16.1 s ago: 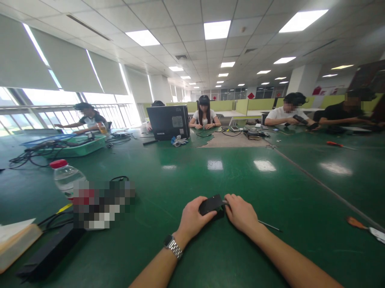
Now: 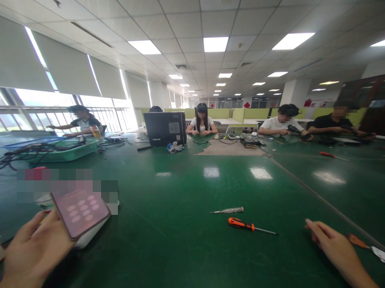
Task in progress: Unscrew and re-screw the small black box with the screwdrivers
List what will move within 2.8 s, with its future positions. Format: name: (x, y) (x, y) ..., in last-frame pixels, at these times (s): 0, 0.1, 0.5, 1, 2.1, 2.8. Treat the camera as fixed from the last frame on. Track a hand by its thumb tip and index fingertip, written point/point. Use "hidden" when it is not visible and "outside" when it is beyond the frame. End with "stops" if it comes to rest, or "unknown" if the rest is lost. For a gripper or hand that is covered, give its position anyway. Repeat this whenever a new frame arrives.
orange and black screwdriver: (249, 226) (249, 226) (249, 226) (240, 216) stops
smartphone: hidden (83, 211) (88, 212) (89, 210) (91, 203) (95, 203)
right hand: (309, 222)/(307, 233) (293, 230)/(292, 230) (247, 229)/(241, 225) (233, 217)/(232, 211) (234, 217)/(233, 215) (234, 218)/(232, 215)

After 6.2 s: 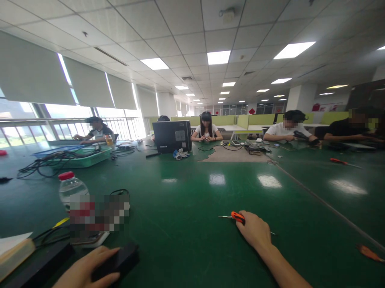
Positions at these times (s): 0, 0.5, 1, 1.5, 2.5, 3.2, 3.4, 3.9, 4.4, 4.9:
orange and black screwdriver: (247, 221) (249, 218) (239, 205) (238, 210) (238, 211) (239, 210) (237, 212) stops
right hand: (239, 220)/(239, 219) (238, 215)/(240, 216) (244, 177)/(242, 201) (237, 188)/(240, 214) (235, 188)/(236, 197) (239, 185)/(235, 187) (236, 188)/(232, 188) (233, 190)/(230, 187) (232, 190)/(230, 190) (231, 190)/(229, 192)

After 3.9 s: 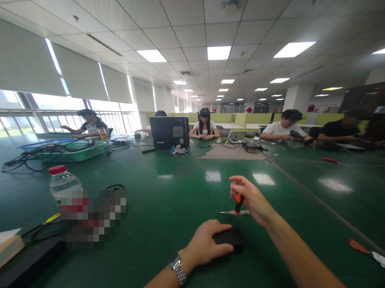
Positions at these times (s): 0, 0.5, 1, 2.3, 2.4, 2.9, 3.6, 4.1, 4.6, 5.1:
orange and black screwdriver: (237, 209) (236, 210) (236, 210) (234, 221) (234, 222) (231, 223) (227, 225) stops
right hand: (234, 187)/(231, 183) (233, 187)/(230, 186) (232, 186)/(229, 189) (230, 194)/(230, 205) (230, 195)/(229, 206) (225, 204)/(223, 206) (220, 205)/(218, 203) (222, 201)/(218, 201) (221, 202)/(219, 196) (221, 203)/(221, 202)

